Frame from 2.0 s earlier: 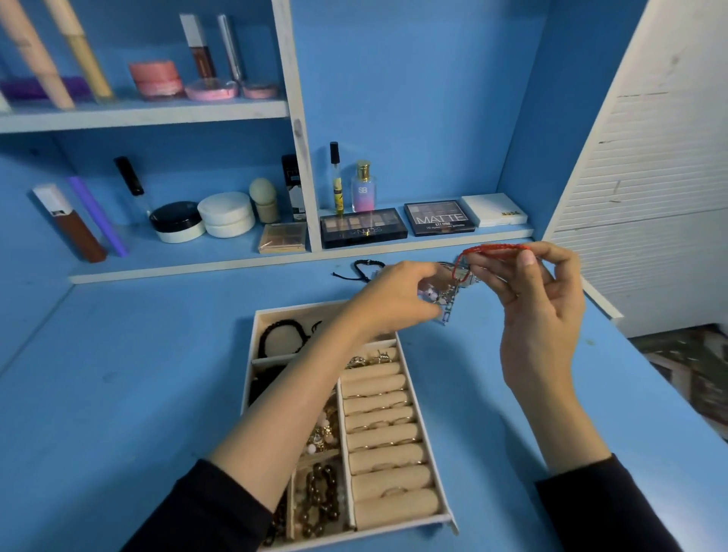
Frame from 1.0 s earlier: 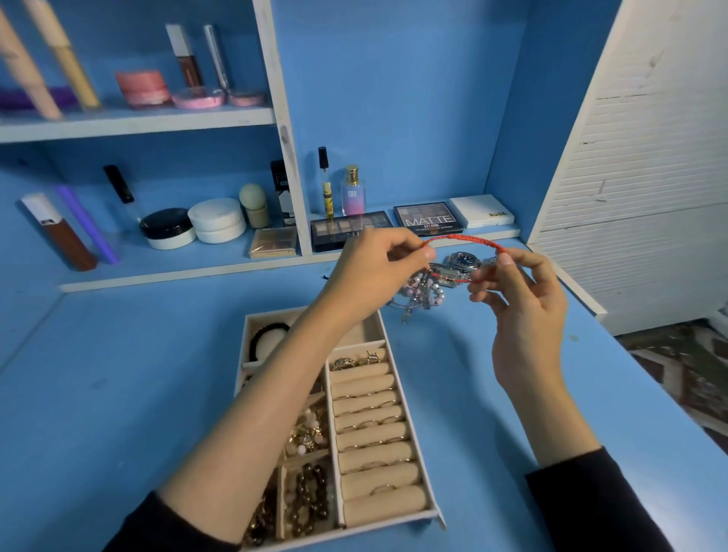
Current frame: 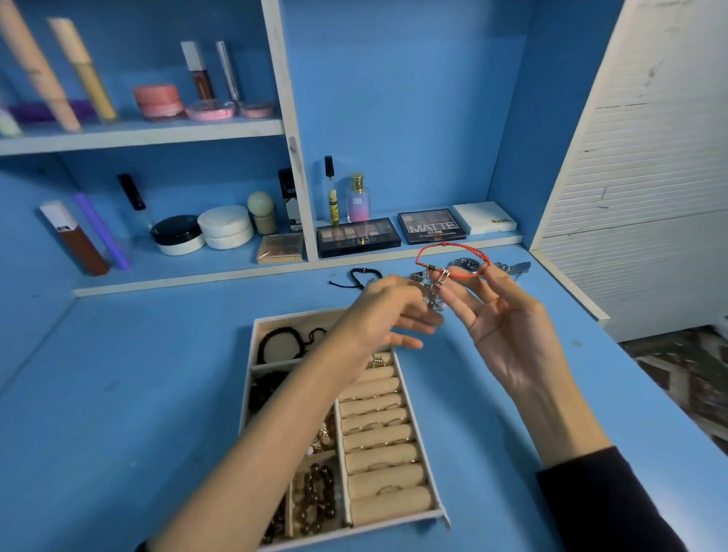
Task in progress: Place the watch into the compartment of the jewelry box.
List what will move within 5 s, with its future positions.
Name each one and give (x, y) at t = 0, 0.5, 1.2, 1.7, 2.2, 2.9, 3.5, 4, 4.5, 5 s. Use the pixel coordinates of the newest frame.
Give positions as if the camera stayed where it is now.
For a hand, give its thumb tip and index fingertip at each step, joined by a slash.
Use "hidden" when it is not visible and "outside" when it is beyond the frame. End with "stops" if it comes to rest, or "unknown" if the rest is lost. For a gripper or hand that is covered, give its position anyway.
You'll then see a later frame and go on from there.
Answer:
red cord bracelet: (453, 259) (454, 279) (435, 292) (432, 293) (400, 279) (287, 307) (321, 335) (310, 336) stops
black cord bracelet: (362, 278) (362, 278) (368, 277) (334, 256) (288, 330) (270, 347) (272, 346) (280, 346) (274, 346) (274, 346)
silver link chain: (435, 291) (422, 329) (397, 331) stops
silver charm bangle: (389, 296) (389, 296) (389, 296) (389, 296) (389, 296) (389, 296) (389, 296) (389, 296) (389, 296) (404, 295)
pink bead bracelet: (421, 294) (421, 294) (421, 294) (421, 294) (421, 294) (421, 294) (421, 294) (421, 294) (421, 294) (431, 282)
left hand: (424, 303)/(432, 298) (444, 289)/(447, 292) (353, 283)/(364, 274) (327, 245)/(329, 248) (284, 340)/(290, 335) (211, 350)/(239, 328) (257, 339)/(280, 319) (260, 336)/(285, 328) (360, 306)/(386, 304) (380, 295)/(396, 292)
right hand: (481, 267)/(476, 269) (469, 270)/(466, 271) (451, 280)/(447, 279) (443, 282)/(440, 284) (404, 270)/(398, 273) (282, 294)/(278, 298) (320, 324)/(310, 325) (333, 312)/(327, 310) (429, 308)/(431, 298) (448, 265)/(451, 268)

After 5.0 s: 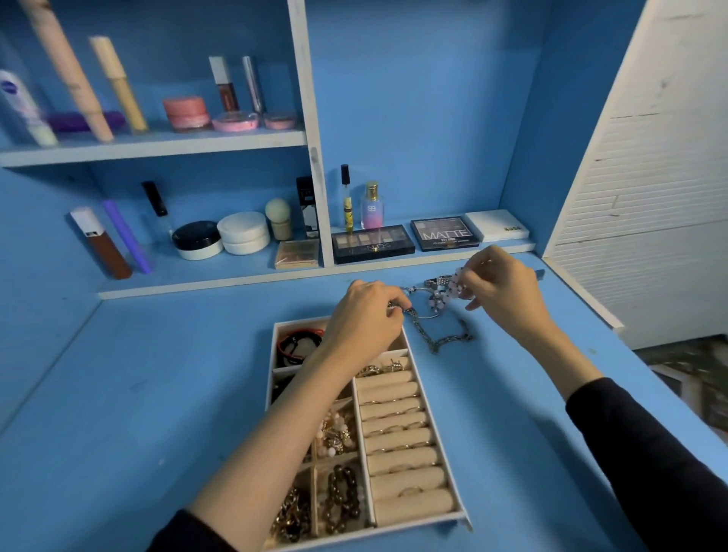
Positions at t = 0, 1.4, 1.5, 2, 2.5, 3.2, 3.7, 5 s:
silver link chain: (430, 338) (430, 338) (430, 338) (430, 338) (430, 338) (430, 338) (430, 338) (411, 333)
silver charm bangle: (421, 302) (409, 259) (390, 273) (312, 311) (310, 334) (298, 347) stops
pink bead bracelet: (448, 289) (466, 265) (457, 257) (371, 268) (335, 285) (283, 307) (311, 339) hidden
left hand: (397, 301)/(413, 298) (380, 244)/(387, 246) (364, 249)/(371, 253) (291, 282)/(297, 287) (285, 317)/(291, 324) (276, 326)/(276, 319) (286, 331)/(300, 326) (378, 305)/(389, 295)
right hand: (464, 273)/(467, 275) (484, 227)/(490, 233) (471, 222)/(479, 230) (386, 217)/(393, 221) (349, 239)/(357, 243) (292, 270)/(294, 272) (323, 316)/(335, 323) (442, 335)/(438, 324)

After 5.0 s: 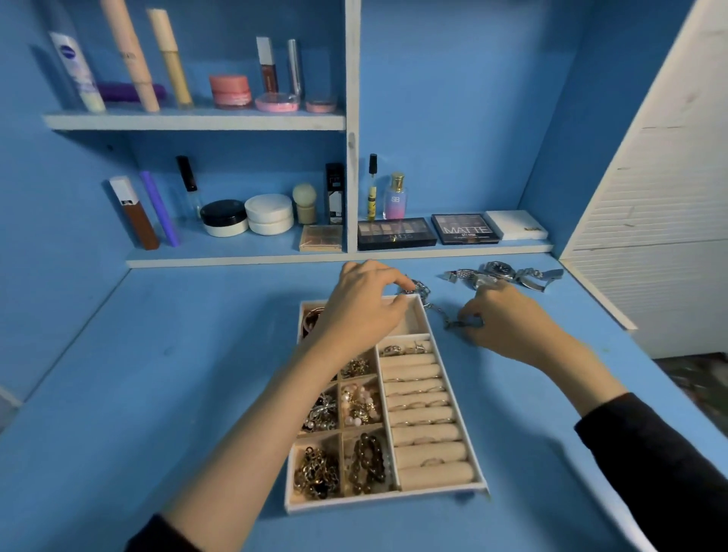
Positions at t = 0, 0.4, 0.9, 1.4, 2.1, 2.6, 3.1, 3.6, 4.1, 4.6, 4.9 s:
silver link chain: (441, 315) (455, 317) (482, 244) (432, 157) (332, 60) (303, 140) (297, 102) (302, 136) (326, 243) (329, 299) (328, 319)
left hand: (406, 289)/(416, 281) (431, 300)/(446, 274) (433, 245)/(438, 243) (413, 87)/(422, 83) outside outside outside outside (322, 152)/(332, 153) (330, 271)/(334, 269) (333, 302)/(327, 298)
right hand: (462, 324)/(457, 314) (475, 317)/(477, 316) (527, 244)/(529, 249) (456, 205)/(454, 208) (434, 298)/(428, 303) stops

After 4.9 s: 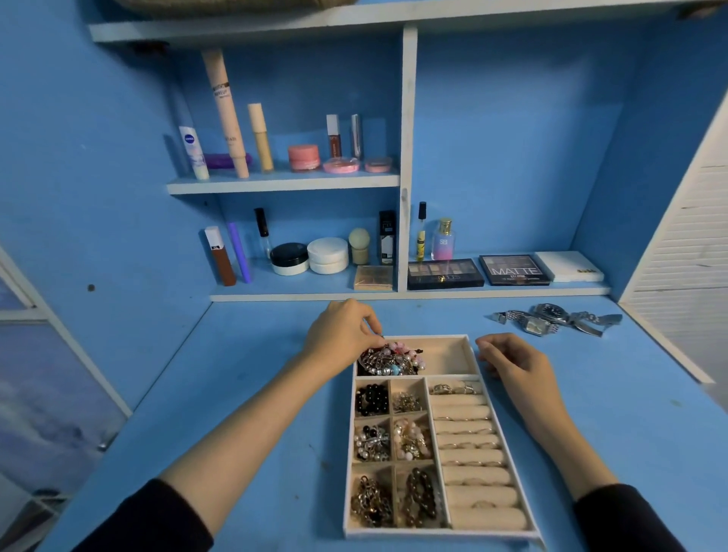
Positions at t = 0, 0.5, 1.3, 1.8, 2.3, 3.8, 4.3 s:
square-faced silver watch: (532, 324) (532, 324) (529, 326) (488, 317) (427, 323) (427, 338) (429, 335)
left hand: (385, 340)/(380, 336) (407, 325)/(420, 326) (538, 329)/(528, 319) (494, 282)/(503, 284) (429, 282)/(441, 314) (431, 308)/(428, 325) (436, 318)/(436, 311)
right hand: (481, 344)/(474, 346) (487, 340)/(480, 344) (565, 336)/(567, 325) (492, 309)/(484, 319) (434, 302)/(424, 308) (435, 317)/(439, 337) (430, 305)/(423, 328)

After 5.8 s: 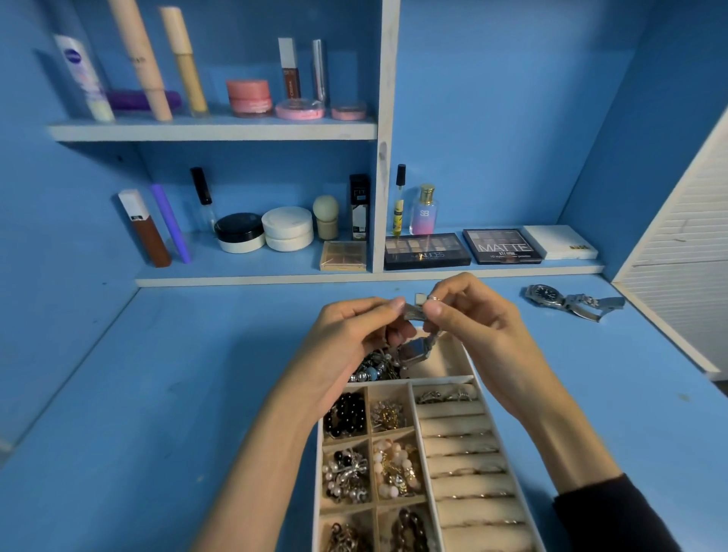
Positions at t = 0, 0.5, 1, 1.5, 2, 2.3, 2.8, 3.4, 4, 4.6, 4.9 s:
square-faced silver watch: (415, 336) (415, 337) (414, 308) (429, 313) (439, 342) (427, 350) (434, 354) stops
round-faced silver watch: (556, 298) (556, 298) (556, 298) (556, 298) (556, 298) (556, 298) (556, 298) (562, 300) (538, 272) (421, 294) (411, 292)
left hand: (408, 305)/(424, 313) (409, 311)/(408, 285) (394, 293)/(398, 265) (409, 298)/(409, 313) (410, 323)/(417, 315) (395, 327)/(402, 323) (432, 316)/(435, 307) (539, 312)/(553, 276) (559, 271)/(539, 248) (396, 277)/(380, 245) (371, 281)/(355, 239)
right hand: (421, 311)/(431, 312) (452, 294)/(436, 273) (415, 336)/(417, 323) (429, 341)/(429, 299) (440, 360)/(431, 333) (433, 362)/(430, 333) (476, 321)/(473, 322) (590, 315)/(580, 307) (588, 306)/(585, 291) (452, 287)/(444, 263) (432, 323)/(431, 299)

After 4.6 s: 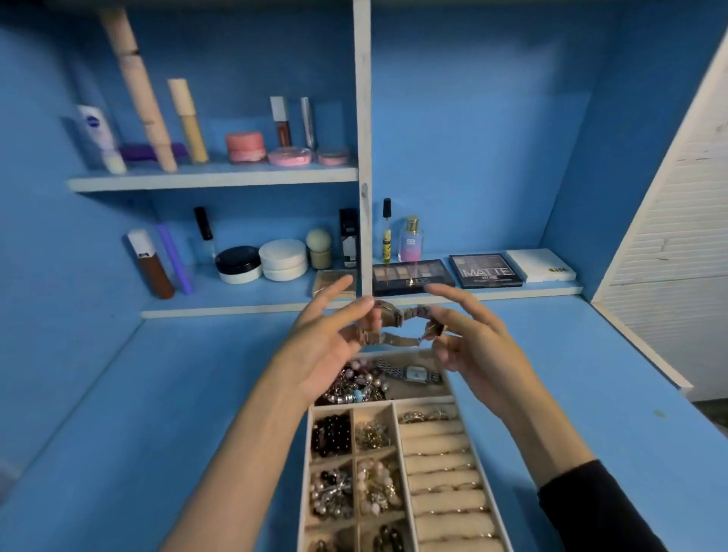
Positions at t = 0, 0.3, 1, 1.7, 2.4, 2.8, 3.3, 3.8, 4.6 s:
round-faced silver watch: (398, 321) (388, 319) (418, 344) (400, 346) (393, 348) (393, 344) (391, 349) (387, 354) (408, 355)
left hand: (374, 306)/(362, 276) (351, 310)/(338, 272) (405, 343)/(398, 330) (392, 313)/(395, 285) (397, 322)/(392, 283) (402, 322)/(394, 285) (401, 321)/(387, 287) (392, 320)/(388, 307) (397, 328)/(399, 320)
right hand: (427, 313)/(420, 291) (407, 347)/(407, 325) (439, 325)/(444, 338) (426, 320)/(412, 338) (390, 342)/(401, 337) (387, 343)/(396, 338) (369, 355)/(389, 357) (374, 351)/(384, 350) (400, 343)/(402, 342)

